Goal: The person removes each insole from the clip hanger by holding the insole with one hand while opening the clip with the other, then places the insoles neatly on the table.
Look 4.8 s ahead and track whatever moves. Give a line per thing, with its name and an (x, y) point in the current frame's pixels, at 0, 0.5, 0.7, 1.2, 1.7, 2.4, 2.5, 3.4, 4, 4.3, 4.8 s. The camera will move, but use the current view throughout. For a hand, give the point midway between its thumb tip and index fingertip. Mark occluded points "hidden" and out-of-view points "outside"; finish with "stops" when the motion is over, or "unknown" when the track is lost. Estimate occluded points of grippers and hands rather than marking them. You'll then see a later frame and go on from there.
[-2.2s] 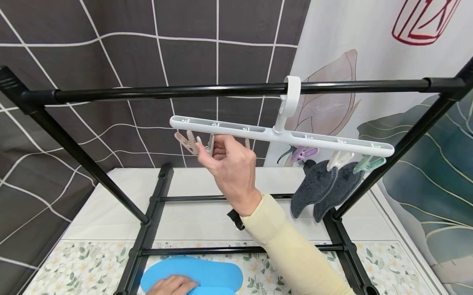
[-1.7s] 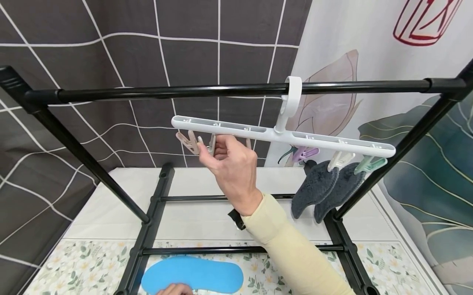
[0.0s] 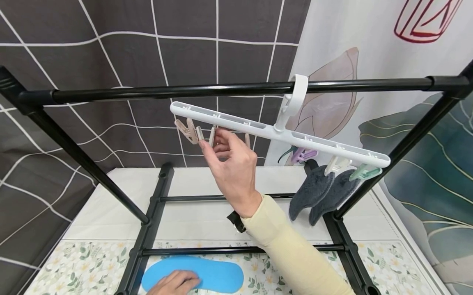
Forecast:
left hand: outside (210, 291) (212, 289) (214, 273) (222, 256) (245, 229) (249, 225) (275, 207) (295, 201) (305, 201) (311, 198)
right hand: (209, 137) (213, 139) (216, 143) (233, 155) (260, 170) (301, 182) (307, 184) (347, 182) (349, 168) (346, 164) (344, 158)

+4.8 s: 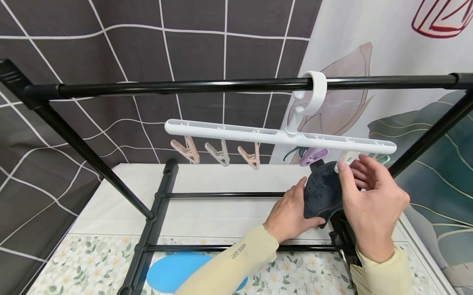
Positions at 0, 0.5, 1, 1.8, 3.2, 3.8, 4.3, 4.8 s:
white clip hanger: (282, 137) (283, 137) (283, 137) (284, 137) (291, 139) stops
dark gray insole: (321, 196) (323, 197) (322, 199) (321, 200) (318, 197) (311, 197) (305, 199) (300, 201)
left hand: (318, 198) (319, 198) (319, 199) (318, 199) (312, 199) (303, 195) (299, 196) (294, 199)

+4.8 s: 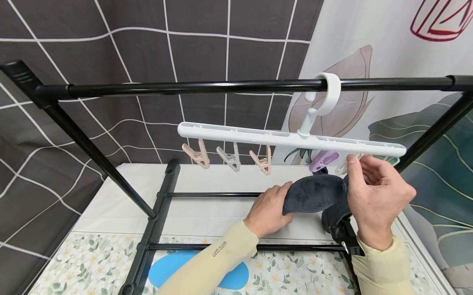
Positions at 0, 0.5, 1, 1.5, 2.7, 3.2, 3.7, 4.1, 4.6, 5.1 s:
dark gray insole: (302, 198) (298, 202) (298, 209) (294, 222) (291, 239) (298, 254) (304, 263) (304, 270) stops
left hand: (295, 199) (291, 204) (290, 210) (288, 222) (283, 241) (288, 258) (292, 266) (297, 275) stops

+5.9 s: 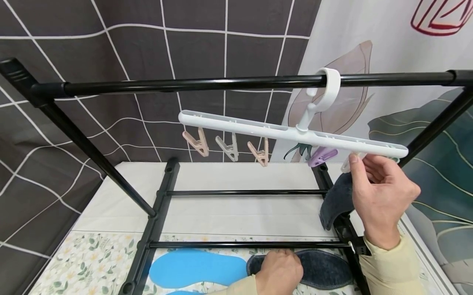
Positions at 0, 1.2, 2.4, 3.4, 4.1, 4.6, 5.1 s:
dark gray insole: (337, 202) (337, 202) (337, 202) (350, 192) stops
left hand: (301, 274) (305, 270) (314, 207) (338, 202) (347, 201) stops
right hand: (362, 152) (375, 156) (403, 160) (398, 156) (399, 155) (397, 158) (396, 160)

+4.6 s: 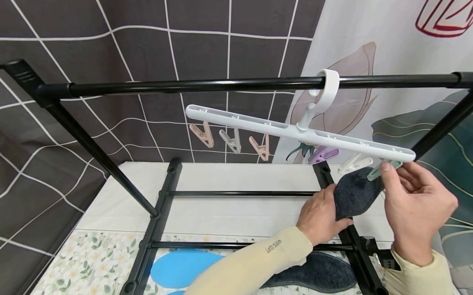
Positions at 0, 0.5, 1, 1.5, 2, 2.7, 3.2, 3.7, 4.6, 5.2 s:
white clip hanger: (301, 134) (301, 134) (303, 138) (306, 139) (306, 139) (308, 140) stops
dark gray insole: (353, 196) (353, 197) (353, 197) (348, 197) (344, 197) (338, 193) (331, 191) (323, 192) (307, 201) (295, 210)
left hand: (348, 202) (348, 203) (346, 202) (342, 201) (338, 201) (331, 198) (323, 194) (312, 195) (300, 203) (289, 213)

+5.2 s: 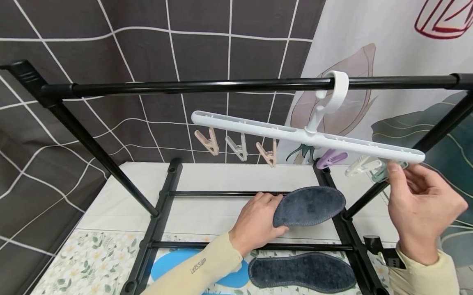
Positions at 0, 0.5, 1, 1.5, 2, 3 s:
dark gray insole: (295, 210) (294, 224) (296, 246) (301, 263) (309, 279) (312, 291)
left hand: (289, 213) (288, 228) (290, 250) (293, 268) (299, 279) outside

